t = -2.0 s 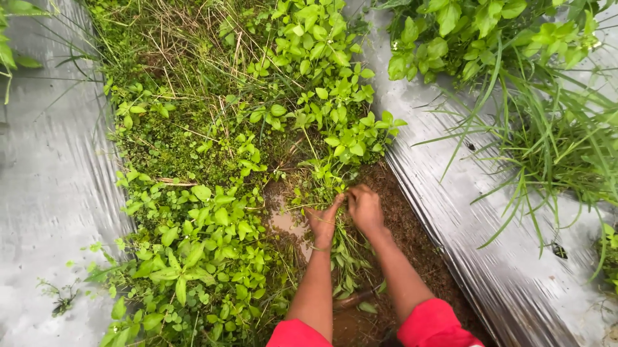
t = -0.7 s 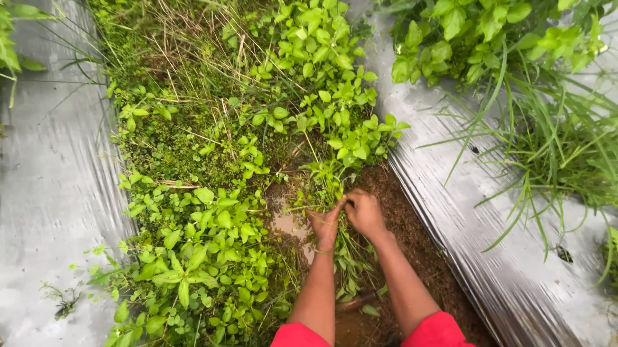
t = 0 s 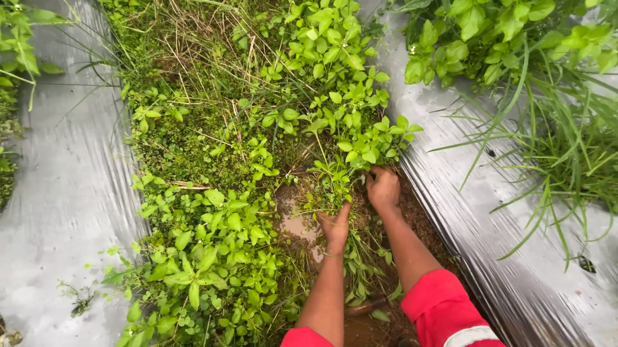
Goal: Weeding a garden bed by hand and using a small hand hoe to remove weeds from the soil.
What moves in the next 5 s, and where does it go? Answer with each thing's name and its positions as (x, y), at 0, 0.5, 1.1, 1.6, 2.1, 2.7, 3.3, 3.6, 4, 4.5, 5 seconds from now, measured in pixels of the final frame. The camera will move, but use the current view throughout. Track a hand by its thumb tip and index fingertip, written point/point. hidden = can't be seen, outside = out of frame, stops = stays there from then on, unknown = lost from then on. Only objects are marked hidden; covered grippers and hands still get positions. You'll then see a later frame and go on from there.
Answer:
bunch of pulled green weeds: (333, 196) (335, 195) (326, 197) (326, 196) (322, 197) (320, 194) (314, 195) (317, 196) (319, 193) (320, 192) (326, 193)
left hand: (353, 202)/(318, 213) (346, 197)/(320, 211) (345, 208)/(320, 219) (344, 210)/(321, 218) (342, 218)/(322, 217) (337, 205)/(312, 219) (333, 197)/(301, 217) (339, 201)/(307, 217) (337, 204)/(309, 216) (343, 201)/(312, 214) (349, 204)/(317, 211)
right hand: (366, 177)/(369, 172) (352, 203)/(349, 200) (357, 182)/(363, 181) (363, 179)/(362, 178) (341, 216)/(338, 210) (348, 183)/(341, 178) (334, 214)/(330, 209) (357, 199)/(356, 191) (358, 184)/(358, 177) (345, 211)/(340, 186) (383, 165)/(386, 164)

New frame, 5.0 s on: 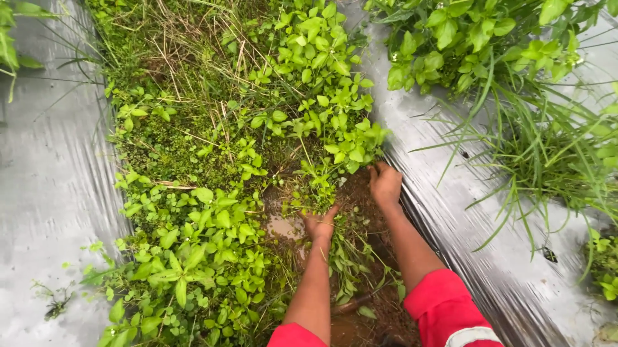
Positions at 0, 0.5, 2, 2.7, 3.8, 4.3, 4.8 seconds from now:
left hand: (339, 206)/(308, 213) (342, 205)/(308, 215) (331, 203)/(315, 217) (313, 210)/(303, 212) (332, 194)/(301, 214) (325, 199)/(304, 212) (338, 204)/(312, 217)
right hand: (372, 168)/(375, 167) (366, 192)/(364, 194) (335, 205)/(332, 202) (362, 166)/(362, 161) (358, 180)/(357, 172) (370, 155)/(369, 155) (347, 192)/(344, 188)

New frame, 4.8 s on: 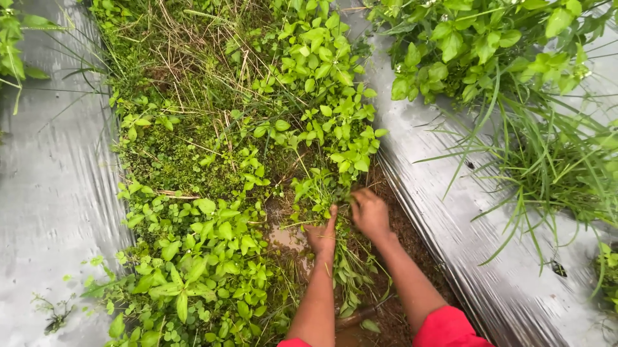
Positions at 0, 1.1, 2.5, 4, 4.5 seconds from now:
bunch of pulled green weeds: (319, 200) (312, 179) (313, 184) (298, 196) (298, 198)
left hand: (342, 213)/(316, 226) (332, 189)/(304, 203) (333, 192)/(305, 207) (312, 204)/(291, 221) (323, 202)/(288, 226)
right hand: (352, 202)/(348, 198) (365, 177)/(367, 174) (354, 181)/(356, 180) (323, 200)/(318, 198) (341, 179)/(341, 168)

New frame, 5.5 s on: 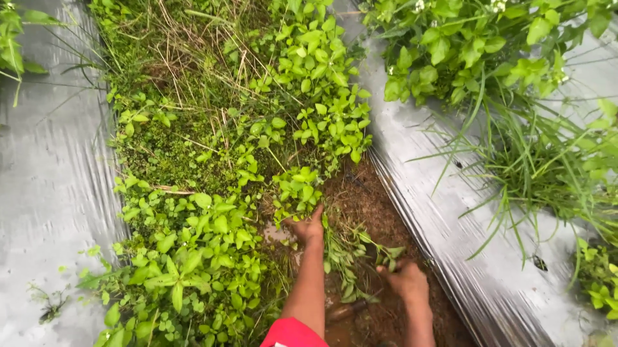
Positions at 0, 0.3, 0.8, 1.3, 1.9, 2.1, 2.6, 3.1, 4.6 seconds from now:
bunch of pulled green weeds: (299, 197) (301, 199) (299, 199) (298, 206) (299, 224) (298, 221) (298, 224) (298, 223) (299, 229)
small hand hoe with wooden handle: (357, 306) (357, 306) (391, 235) (326, 169) (326, 169) (320, 145) (340, 211) (311, 169) (301, 157)
left hand: (311, 209)/(282, 222) (324, 210)/(279, 221) (318, 210)/(279, 222) (324, 212)/(287, 226) (317, 234)/(295, 245) (323, 224)/(292, 245) (320, 229)/(288, 248) (309, 239)/(299, 246) (298, 254)/(302, 250)
right hand: (376, 264)/(395, 268) (359, 285)/(377, 293) (367, 245)/(372, 250) (332, 176)/(339, 189) (329, 182)/(337, 193) (322, 157)/(329, 164) (350, 226)/(351, 239) (316, 174)/(322, 187) (317, 166)/(317, 179)

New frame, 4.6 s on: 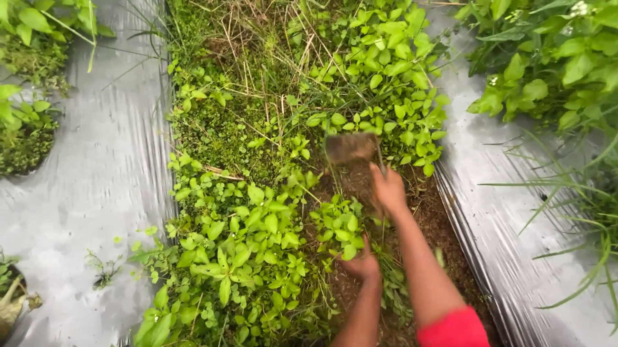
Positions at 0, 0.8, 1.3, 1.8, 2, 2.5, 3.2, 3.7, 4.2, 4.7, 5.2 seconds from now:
bunch of pulled green weeds: (341, 229) (335, 234) (346, 245) (346, 245) (340, 243) (312, 218) (420, 236) (351, 242) (361, 247) (357, 245) (365, 246)
small hand hoe with wooden handle: (362, 158) (310, 183) (372, 221) (405, 200) (385, 173) (336, 197) (434, 296) (402, 205) (409, 237) (410, 199) (413, 243)
left hand: (337, 255)/(339, 250) (350, 249)/(340, 245) (339, 261)/(337, 253) (374, 252)/(354, 258) (363, 250)/(337, 253) (335, 221)/(302, 235) (398, 251)/(388, 261) (380, 245)/(350, 268) (391, 249)/(360, 275) stops
right hand: (374, 169)/(372, 183) (324, 198)/(337, 203) (369, 247)/(378, 252) (408, 216)/(407, 232) (391, 185)/(390, 191) (349, 211)/(349, 215) (437, 270)/(440, 278) (409, 227)/(410, 230) (416, 255)/(416, 266) (413, 222)/(415, 229) (408, 261)/(408, 272)

